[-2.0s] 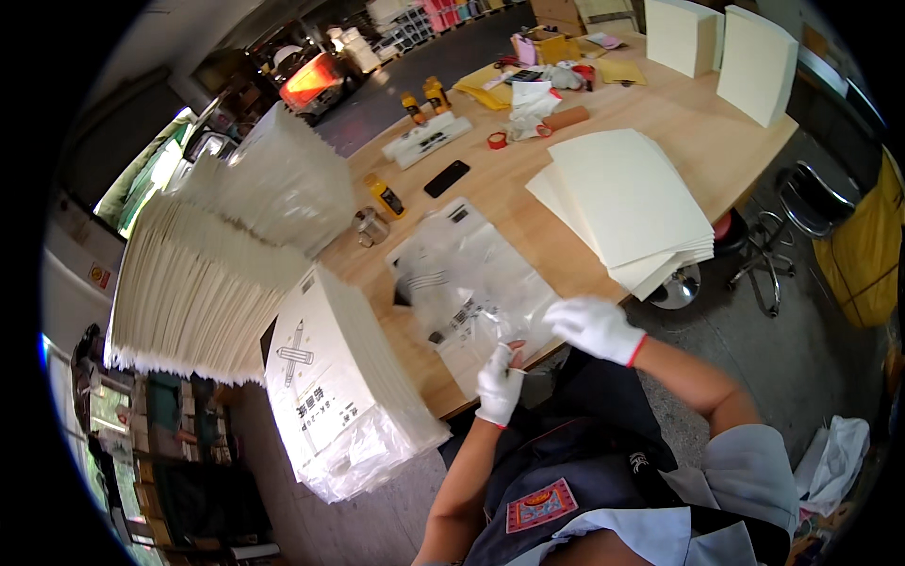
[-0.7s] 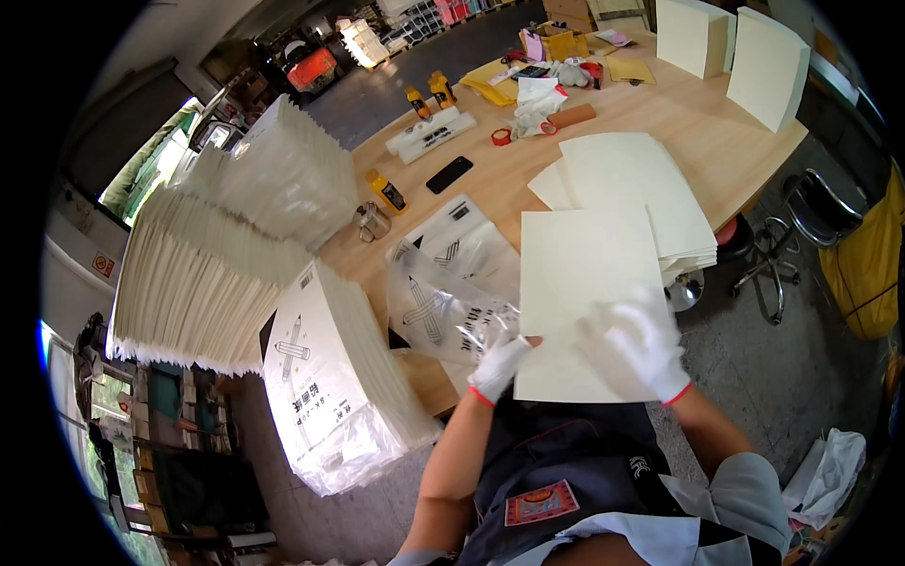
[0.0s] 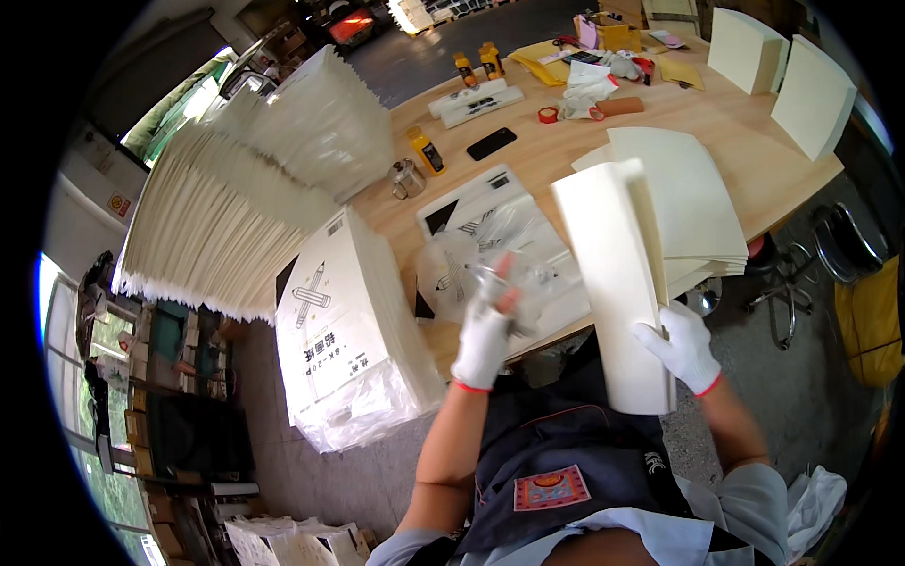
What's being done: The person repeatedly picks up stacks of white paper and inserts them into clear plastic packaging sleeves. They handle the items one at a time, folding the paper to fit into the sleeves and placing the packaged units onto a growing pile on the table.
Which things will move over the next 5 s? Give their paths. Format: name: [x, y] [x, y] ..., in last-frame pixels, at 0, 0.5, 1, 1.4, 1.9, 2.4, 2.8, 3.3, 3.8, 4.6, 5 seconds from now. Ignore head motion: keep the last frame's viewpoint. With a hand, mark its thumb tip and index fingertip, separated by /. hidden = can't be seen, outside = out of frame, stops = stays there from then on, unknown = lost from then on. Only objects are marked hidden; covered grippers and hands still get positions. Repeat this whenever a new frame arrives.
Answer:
clear printed plastic sleeve: [478, 276] [462, 290] [495, 268] [514, 321] [530, 347] [524, 322] [527, 326] [504, 305] [533, 307] [337, 307] [327, 329]
stack of white paper: [618, 283] [557, 330] [532, 296] [520, 329] [532, 350] [523, 312] [526, 316] [503, 299] [530, 293] [333, 294] [324, 318]
left hand: [519, 296]/[513, 262] [555, 386]/[558, 350] [585, 344]/[598, 326] [551, 400]/[555, 390] [503, 453]/[498, 452] [495, 417]/[488, 418] [472, 416]/[464, 421] [556, 396]/[547, 382] [468, 400]/[484, 403] [288, 413]/[300, 409] [366, 430]/[372, 428]
right hand: [639, 328]/[652, 327] [585, 334]/[588, 323] [555, 342]/[550, 323] [592, 348]/[598, 324] [626, 413]/[638, 414] [607, 403]/[620, 407] [588, 348]/[582, 351] [559, 333]/[556, 327] [594, 329]/[587, 330] [442, 333]/[442, 338] [422, 391]/[447, 388]

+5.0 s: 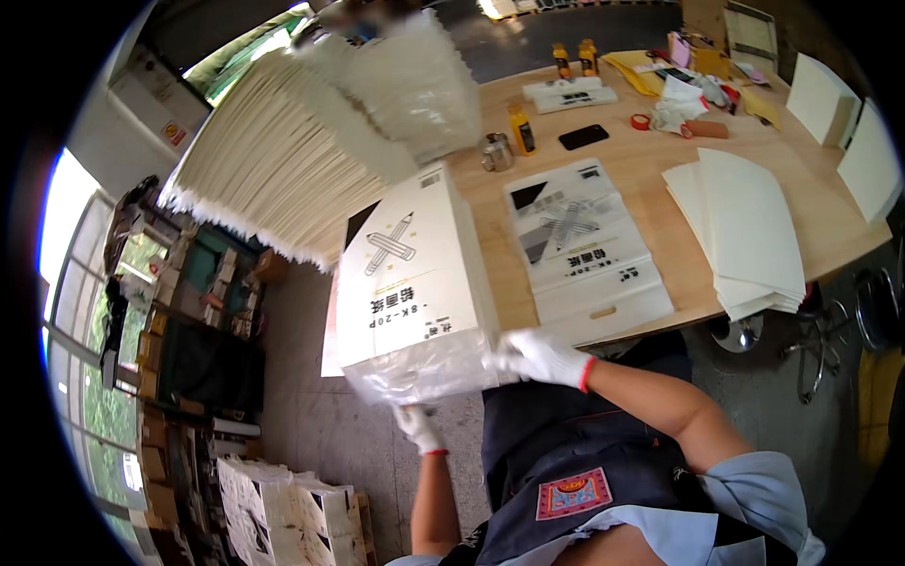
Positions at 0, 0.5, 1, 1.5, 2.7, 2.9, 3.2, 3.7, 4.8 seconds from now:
clear printed plastic sleeve: [584, 249] [590, 245] [591, 173] [582, 262] [614, 304] [609, 304] [591, 304] [606, 319] [581, 273]
left hand: [411, 394]/[416, 393] [595, 290]/[583, 270] [555, 200]/[550, 202] [517, 268]/[525, 274] [618, 342]/[611, 332] [617, 345]/[615, 346] [620, 358]/[611, 357] [562, 296]/[570, 284] [614, 342]/[617, 328]
right hand: [492, 362]/[514, 364] [616, 406]/[618, 413] [631, 389]/[626, 398] [628, 279]/[610, 283] [644, 332]/[637, 331] [639, 338]/[637, 335] [637, 348]/[642, 353] [660, 371]/[664, 377] [717, 280]/[718, 269]

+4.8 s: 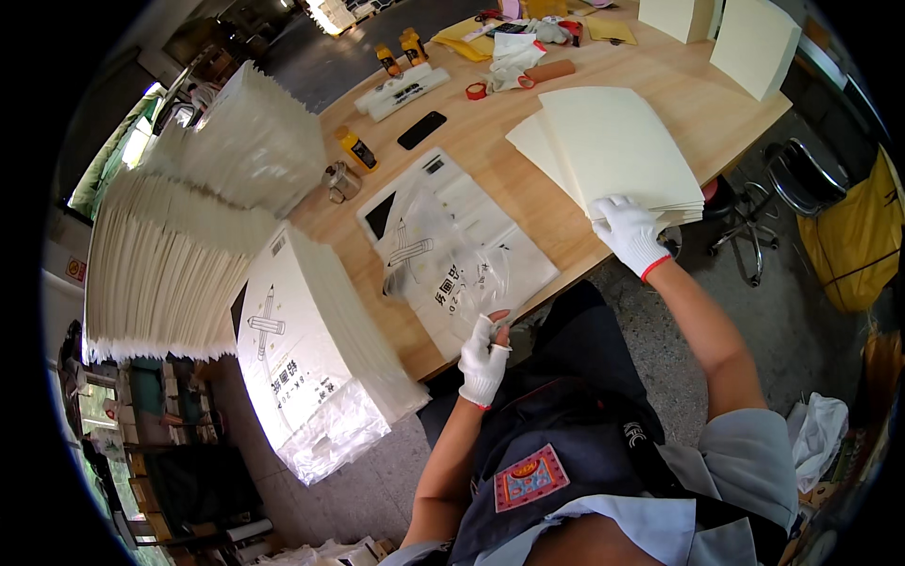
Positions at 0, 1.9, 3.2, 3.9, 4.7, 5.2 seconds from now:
clear printed plastic sleeve: [445, 276] [396, 292] [500, 333] [488, 306] [268, 331] [285, 356]
stack of white paper: [619, 150] [496, 301] [503, 339] [482, 293] [260, 317] [279, 345]
left hand: [507, 329]/[504, 314] [492, 344]/[468, 296] [482, 441]/[482, 444] [479, 433]/[474, 433] [244, 430]/[236, 411] [278, 432]/[275, 421]
right hand: [597, 223]/[595, 211] [552, 313]/[556, 301] [604, 385]/[616, 381] [610, 348]/[612, 355] [365, 323]/[374, 334] [339, 369]/[327, 321]

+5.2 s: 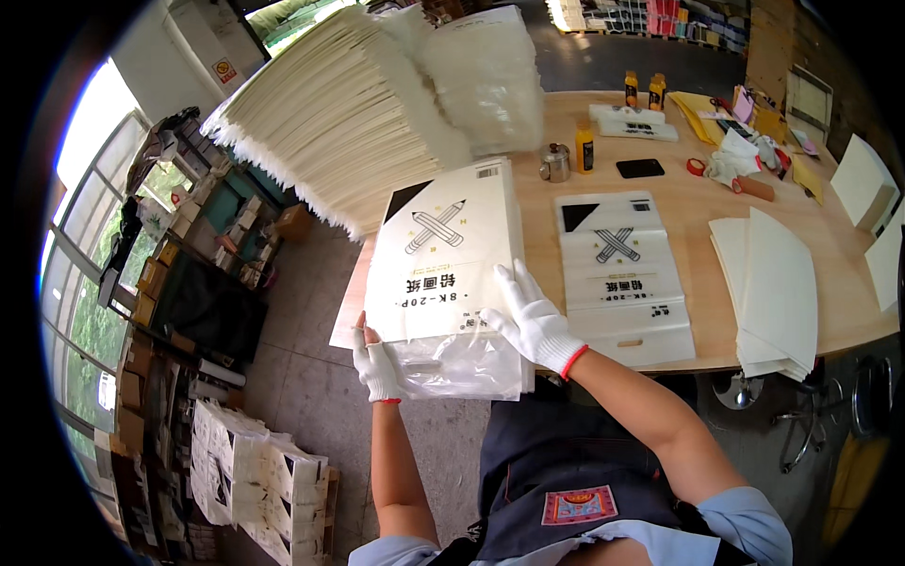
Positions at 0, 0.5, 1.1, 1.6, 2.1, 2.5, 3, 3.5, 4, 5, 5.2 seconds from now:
clear printed plastic sleeve: [622, 275] [622, 275] [627, 280] [640, 276] [653, 291] [682, 308] [639, 297] [642, 296] [633, 298] [635, 286] [619, 276]
stack of white paper: [779, 287] [779, 287] [779, 287] [779, 287] [779, 287] [779, 287] [779, 293] [779, 292] [735, 347] [676, 330] [680, 358]
left hand: [365, 327]/[365, 315] [525, 405]/[521, 395] [614, 341]/[610, 338] [633, 305]/[627, 308] [669, 318]/[677, 313] [684, 387]/[688, 378] [646, 357]/[654, 352] [663, 362]/[671, 358] [684, 351]/[687, 344] [625, 257]/[623, 229] [653, 361]/[655, 330]
right hand: [490, 315]/[506, 268] [561, 437]/[557, 422] [610, 438]/[608, 427] [639, 315]/[639, 312] [669, 329]/[665, 312] [669, 352]/[665, 335] [735, 330]/[739, 329] [736, 327]/[740, 325] [699, 395]/[711, 383] [718, 394]/[727, 389] [701, 385]/[710, 386]

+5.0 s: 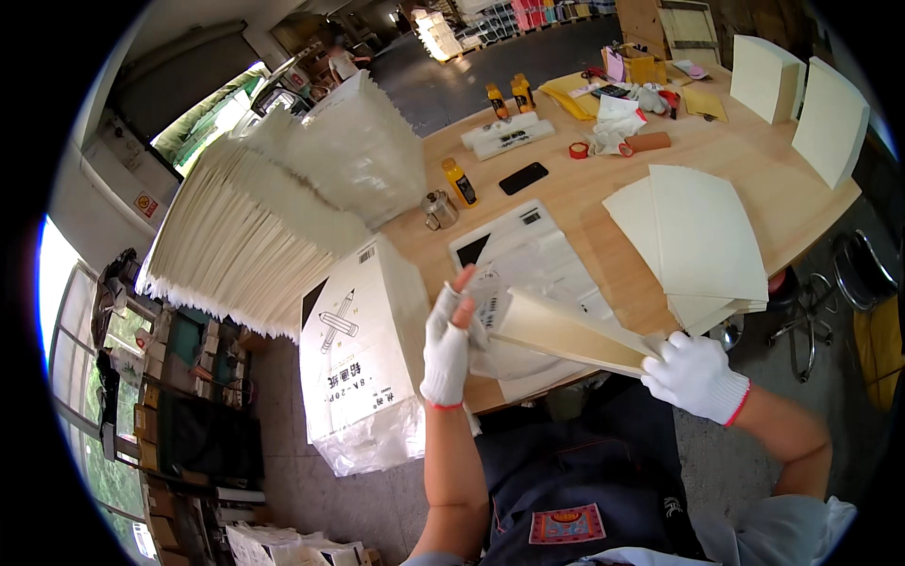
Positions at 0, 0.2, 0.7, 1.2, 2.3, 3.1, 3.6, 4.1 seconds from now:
clear printed plastic sleeve: [516, 314] [493, 312] [542, 302] [548, 365] [544, 359] [349, 352] stops
stack of white paper: [580, 335] [605, 354] [571, 328] [552, 376] [541, 347] [347, 341] stops
left hand: [480, 299]/[478, 268] [564, 375]/[555, 346] [609, 384]/[623, 364] [522, 459]/[517, 448] [508, 421]/[497, 412] [318, 420]/[314, 410] [320, 440]/[321, 435] [548, 386]/[546, 381]
right hand: [653, 377]/[662, 369] [640, 370]/[651, 366] [579, 370]/[581, 354] [635, 414]/[646, 411] [619, 385]/[614, 387] [405, 388]/[438, 375] [445, 426]/[459, 397] [604, 339]/[605, 318]

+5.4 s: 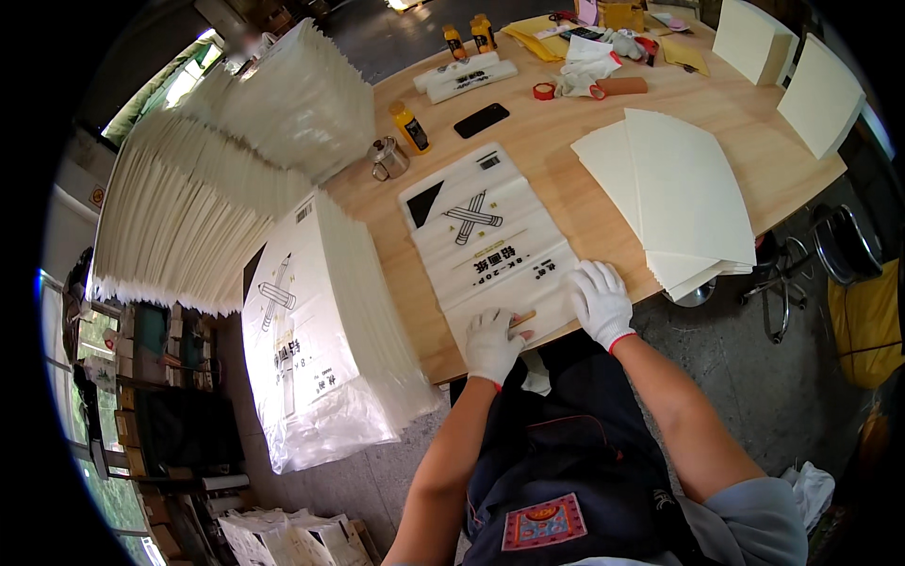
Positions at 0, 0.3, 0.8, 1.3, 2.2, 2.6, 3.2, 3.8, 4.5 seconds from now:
clear printed plastic sleeve: [491, 249] [488, 248] [485, 253] [504, 257] [492, 282] [509, 279] [483, 282] [471, 302] [417, 333]
stack of white paper: [689, 187] [689, 187] [689, 187] [689, 187] [693, 190] [693, 190] [604, 293] [619, 275] [554, 314]
left hand: [521, 330]/[512, 320] [517, 318]/[510, 317] [505, 302]/[503, 310] [473, 256]/[465, 237] [536, 343]/[542, 334] [567, 334]/[581, 317] [553, 326]/[549, 306] [517, 298]/[512, 263] [559, 398]/[560, 405]
right hand: [577, 294]/[577, 273] [578, 293]/[579, 272] [557, 308]/[558, 322] [578, 316]/[588, 340] [646, 249]/[655, 233] [650, 242]/[654, 231] [675, 303]/[666, 294] [650, 327]/[662, 323] [587, 320]/[571, 310]

